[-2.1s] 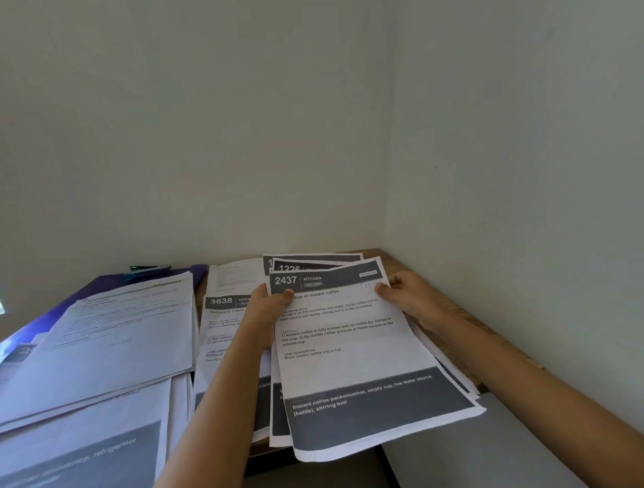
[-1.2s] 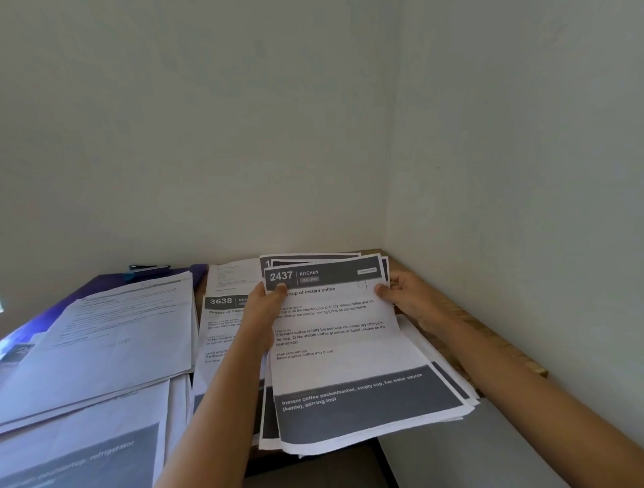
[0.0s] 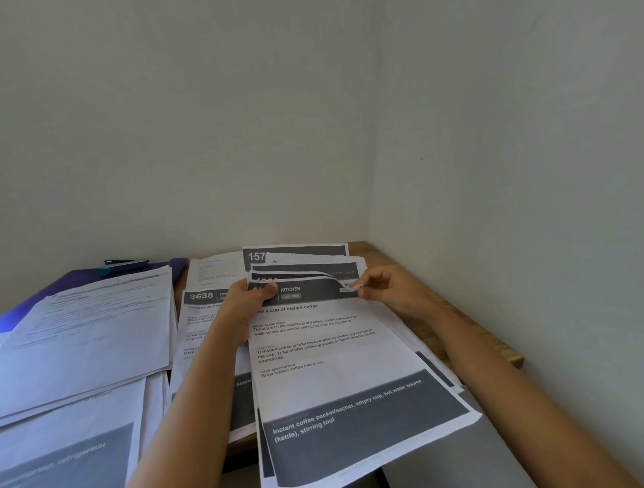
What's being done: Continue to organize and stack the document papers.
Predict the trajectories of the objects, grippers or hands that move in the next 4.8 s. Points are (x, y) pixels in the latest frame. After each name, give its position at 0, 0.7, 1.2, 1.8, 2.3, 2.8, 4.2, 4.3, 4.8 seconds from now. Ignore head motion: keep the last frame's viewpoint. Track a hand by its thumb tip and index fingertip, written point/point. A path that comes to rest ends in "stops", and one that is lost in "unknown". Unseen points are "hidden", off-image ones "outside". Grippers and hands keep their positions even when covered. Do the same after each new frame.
paper stack headed 2437: (334, 360) (332, 354) (332, 352) (332, 352) (333, 352) (336, 351) (340, 345) (336, 341) (332, 340)
printed sheet headed 1573: (297, 251) (297, 245) (296, 245) (294, 243) (296, 240) (301, 241) (356, 195) (370, 188) (401, 154)
left hand: (279, 283)/(270, 284) (277, 281)/(271, 284) (277, 279)/(270, 283) (273, 280)/(269, 282) (276, 278)/(271, 280) (279, 277)/(276, 279) (272, 284)/(270, 282) (268, 283)/(266, 281) (262, 286)/(261, 283)
right hand: (358, 294)/(355, 293) (361, 289)/(363, 288) (361, 274)/(361, 266) (358, 305)/(353, 297) (369, 263)/(364, 261) (357, 233)/(354, 234) (400, 166)/(399, 165) (417, 149)/(415, 150) (465, 118)/(458, 119)

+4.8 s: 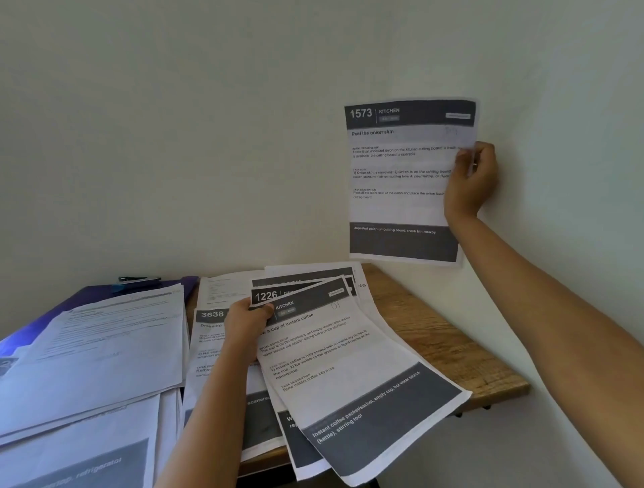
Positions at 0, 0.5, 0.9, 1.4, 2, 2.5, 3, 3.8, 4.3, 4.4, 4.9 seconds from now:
paper stack headed 2437: (339, 362) (339, 364) (339, 362) (339, 362) (337, 363) (328, 363) (326, 362) (332, 351) (333, 344) (334, 347) (339, 344)
printed sheet headed 1573: (408, 183) (405, 189) (406, 198) (410, 192) (405, 196) (389, 205) (377, 224) (341, 241) (304, 247) (302, 248) (299, 245)
left hand: (272, 306)/(271, 304) (273, 306)/(271, 305) (270, 305)/(269, 303) (271, 305)/(268, 304) (269, 308)/(266, 306) (262, 310)/(255, 308) (260, 306)/(254, 307) (266, 297)/(259, 295) (264, 295)/(259, 293) (265, 294)/(260, 291) (271, 282)/(264, 284)
right hand: (467, 152)/(461, 152) (466, 160)/(462, 162) (462, 165)/(457, 166) (467, 162)/(461, 162) (463, 164)/(458, 165) (444, 175)/(439, 177) (423, 189)/(421, 190) (368, 243)/(369, 242) (355, 252)/(353, 270) (349, 260)/(354, 277) (350, 281)/(354, 278)

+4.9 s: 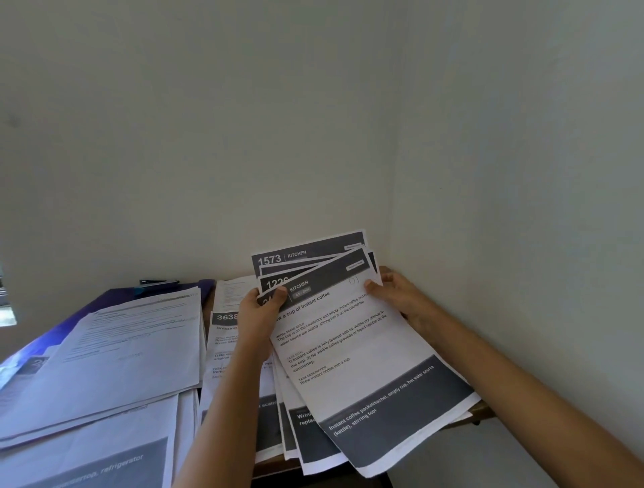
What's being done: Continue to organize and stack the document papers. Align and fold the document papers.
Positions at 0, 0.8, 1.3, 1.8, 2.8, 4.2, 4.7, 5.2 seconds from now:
paper stack headed 2437: (352, 347) (374, 241) (360, 254) (366, 263) (395, 325) (383, 337) stops
printed sheet headed 1573: (312, 249) (367, 130) hidden hidden hidden hidden hidden hidden
paper stack headed 3638: (267, 380) (267, 380) (267, 380) (267, 380) (282, 380) (280, 374) (307, 365) (286, 374)
white stack of annotated text pages: (125, 353) (125, 353) (125, 353) (125, 353) (125, 353) (125, 353) (141, 348) (133, 351)
left hand: (284, 286)/(278, 287) (328, 219)/(327, 220) (324, 270)/(318, 269) (327, 293)/(317, 289) (280, 326)/(267, 321) (278, 334)/(264, 327) (128, 335)/(94, 335) (98, 350)/(34, 361)
right hand: (363, 284)/(367, 281) (412, 206)/(411, 196) (396, 257)/(391, 245) (399, 284)/(390, 274) (442, 323)/(445, 307) (312, 322)/(327, 307) (336, 319)/(348, 301) (190, 344)/(201, 349)

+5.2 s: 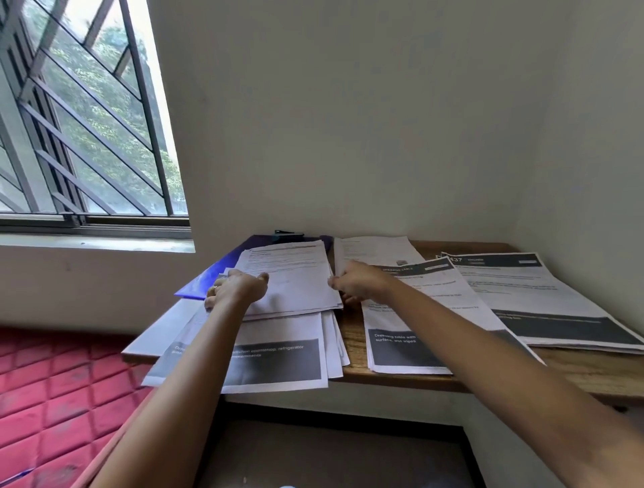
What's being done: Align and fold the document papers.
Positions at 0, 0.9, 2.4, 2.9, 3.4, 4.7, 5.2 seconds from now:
white stack of annotated text pages: (284, 278) (320, 194) (332, 201) (352, 235) (350, 237) (306, 264) (342, 296)
paper stack headed 2641: (267, 335) (267, 335) (267, 335) (270, 318) (277, 314) (151, 281) (215, 275)
left hand: (262, 272)/(223, 273) (290, 230)/(289, 219) (255, 240)/(246, 250) (262, 303)/(204, 279) (253, 299)/(228, 295) (133, 251)/(125, 244) (196, 245)/(191, 238)
right hand: (328, 278)/(335, 285) (354, 255)/(357, 239) (378, 238)/(368, 227) (393, 265)/(387, 258) (392, 266)/(385, 258) (350, 273)/(351, 267) (324, 217)/(306, 231)

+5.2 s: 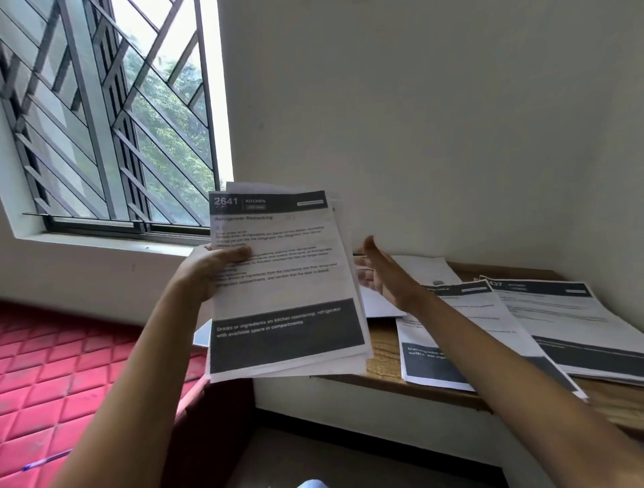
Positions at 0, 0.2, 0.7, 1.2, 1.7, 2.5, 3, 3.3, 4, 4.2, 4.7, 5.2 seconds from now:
paper stack headed 2641: (282, 279) (303, 258) (347, 232) (357, 225) (355, 229) (362, 244) (369, 303) (382, 325) (385, 337) (385, 338) (382, 334) (378, 328)
left hand: (254, 255)/(249, 248) (275, 235)/(270, 230) (324, 226)/(323, 218) (335, 232)/(330, 230) (325, 250)/(322, 247) (334, 269)/(337, 263) (332, 273)/(333, 269) (345, 291)/(347, 287) (336, 264)/(345, 254) (334, 264)/(343, 255) (325, 257)/(334, 252) (317, 256)/(327, 250)
right hand: (366, 236)/(347, 248) (350, 246)/(345, 239) (386, 243)/(388, 228) (393, 248)/(389, 233) (391, 260)/(387, 245) (404, 273)/(395, 260) (415, 291)/(404, 289) (414, 268)/(407, 263) (412, 286)/(409, 278) (411, 284)/(413, 274) (410, 277)/(418, 275) (393, 311)/(395, 302)

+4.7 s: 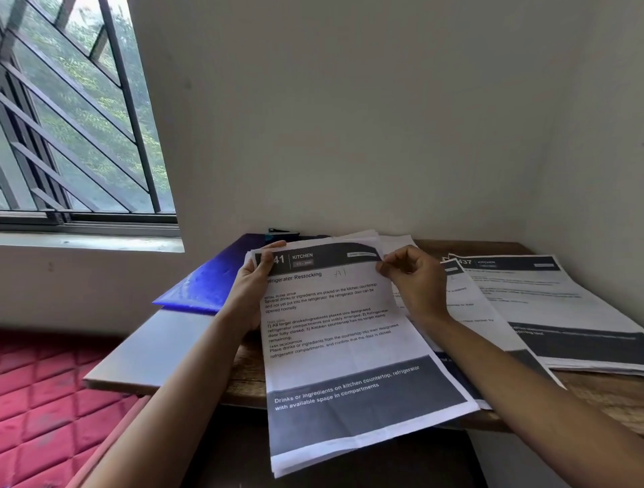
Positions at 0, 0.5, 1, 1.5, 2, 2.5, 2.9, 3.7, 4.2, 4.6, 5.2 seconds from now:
left hand: (272, 248)/(284, 241) (263, 247)/(275, 238) (266, 247)/(279, 238) (266, 246)/(279, 237) (264, 247)/(277, 238) (269, 245)/(283, 238) (270, 245)/(283, 236) (276, 246)/(289, 241) (275, 246)/(287, 240) (275, 246)/(290, 242) (285, 247)/(295, 241)
right hand: (375, 266)/(384, 263) (357, 310)/(358, 299) (369, 267)/(380, 265) (372, 263)/(383, 261) (357, 316)/(351, 302) (377, 260)/(378, 239) (379, 259)/(380, 241) (374, 267)/(377, 258) (372, 279)/(371, 273) (375, 275)/(376, 268) (379, 270)/(379, 264)

